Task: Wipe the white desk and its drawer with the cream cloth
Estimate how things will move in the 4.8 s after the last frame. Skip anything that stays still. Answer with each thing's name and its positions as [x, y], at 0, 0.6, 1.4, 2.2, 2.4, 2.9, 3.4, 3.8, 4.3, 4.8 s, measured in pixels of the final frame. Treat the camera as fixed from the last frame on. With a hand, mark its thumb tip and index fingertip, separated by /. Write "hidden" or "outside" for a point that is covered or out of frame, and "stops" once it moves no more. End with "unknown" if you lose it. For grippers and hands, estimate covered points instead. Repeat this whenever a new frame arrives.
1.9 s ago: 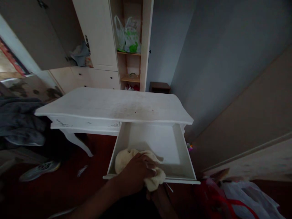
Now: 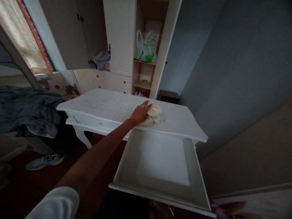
white desk drawer: [162, 167] [160, 167] [160, 163] [162, 158] [163, 155] [160, 141] [160, 138] stops
left hand: [148, 114]/[152, 104] [131, 113]/[130, 114] [132, 114]/[130, 112] [132, 114]/[130, 112] [132, 113]/[130, 113] [132, 113]/[131, 114] [132, 113]/[131, 114] [132, 113]/[131, 114] [131, 113]/[130, 114] [140, 103]/[135, 104]
right hand: [154, 196]/[152, 189] [155, 199]/[152, 203] [158, 197]/[155, 201] [164, 180]/[162, 185] [164, 170]/[162, 176] [162, 145]/[159, 149] [161, 135]/[158, 138] [161, 135]/[157, 142] [190, 117]/[191, 121] [195, 117]/[194, 122]

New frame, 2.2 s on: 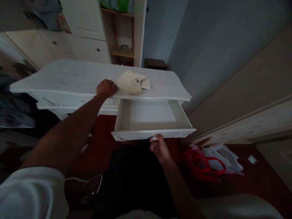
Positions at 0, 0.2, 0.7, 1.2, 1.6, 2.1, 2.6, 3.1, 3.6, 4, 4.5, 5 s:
cream cloth: [132, 83] [132, 83] [132, 83] [132, 83] [132, 83] [132, 83] [132, 83] [141, 91] [120, 111] [136, 111] [147, 116] [165, 116]
white desk drawer: [152, 120] [152, 117] [149, 108] [149, 105] stops
left hand: [115, 85]/[113, 85] [115, 85]/[113, 85] [115, 84]/[114, 86] [115, 84]/[114, 86] [115, 84]/[114, 86] [114, 84]/[114, 86] [122, 71]/[117, 74] [141, 92]/[138, 82] [122, 112]/[117, 104] [136, 108]/[130, 101] [146, 113]/[140, 107] [162, 109]/[161, 107]
right hand: [155, 134]/[154, 138] [155, 128]/[153, 133] [151, 111]/[149, 115] [149, 103]/[147, 105] [149, 103]/[147, 109] [175, 80]/[176, 84] [180, 79]/[179, 85] [180, 83]/[179, 84] stops

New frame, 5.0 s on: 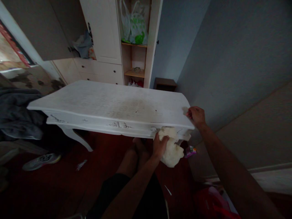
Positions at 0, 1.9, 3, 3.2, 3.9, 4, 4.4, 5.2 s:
cream cloth: [170, 147] [166, 148] [161, 108] [158, 108] stops
left hand: [166, 137]/[166, 134] [165, 134]/[166, 133] [156, 100]/[155, 94] [133, 99]/[134, 98] [125, 105]/[127, 105] [125, 105]/[126, 105] [118, 101]/[120, 101] [147, 128]/[151, 132]

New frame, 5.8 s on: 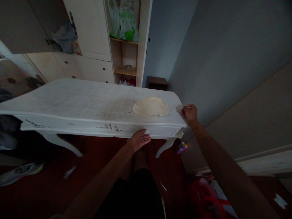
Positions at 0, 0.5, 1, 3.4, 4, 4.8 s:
cream cloth: [151, 107] [151, 107] [151, 107] [143, 146] [153, 137] [119, 143]
white desk drawer: [146, 130] [146, 144] [145, 153] hidden [148, 157] [150, 158]
left hand: [145, 131]/[147, 132] [149, 158]/[150, 162] [144, 183]/[148, 189] unknown
right hand: [183, 108]/[186, 107] [184, 108]/[187, 106] [183, 108]/[187, 107] [152, 150]/[146, 139] [152, 134]/[156, 131] [120, 147]/[119, 139]

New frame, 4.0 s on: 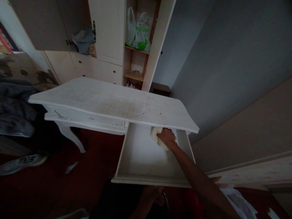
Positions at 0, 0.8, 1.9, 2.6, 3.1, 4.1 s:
cream cloth: [161, 137] [132, 140] [124, 160] [151, 171] [178, 172] [171, 138]
white desk drawer: [156, 155] [159, 155] [158, 154] [159, 153] [151, 155] [146, 159]
left hand: [159, 187]/[163, 192] [161, 189]/[163, 193] [161, 190]/[163, 194] [163, 190]/[163, 194] [160, 189]/[161, 197] [160, 187]/[156, 194]
right hand: [160, 135]/[163, 132] [133, 143]/[131, 136] [124, 170]/[116, 156] [153, 180]/[144, 181] [182, 184]/[169, 169] [171, 142]/[164, 133]

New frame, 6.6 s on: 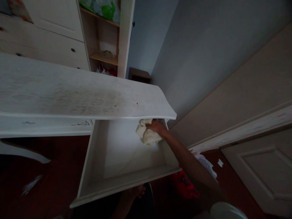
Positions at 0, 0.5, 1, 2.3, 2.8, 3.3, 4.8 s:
cream cloth: [149, 132] [144, 135] [132, 139] [110, 165] [116, 169] [121, 167] [99, 188]
white desk drawer: [128, 156] [126, 156] [132, 153] [138, 148] [138, 147] [141, 150] [140, 149]
left hand: [140, 183]/[143, 189] [146, 179]/[143, 187] [140, 185]/[146, 185] [143, 187]/[146, 188] stops
right hand: [146, 125]/[150, 122] [141, 131]/[146, 128] [125, 133]/[130, 126] [103, 174]/[100, 176] [109, 174]/[90, 184] [117, 171]/[100, 186] [110, 194]/[81, 205]

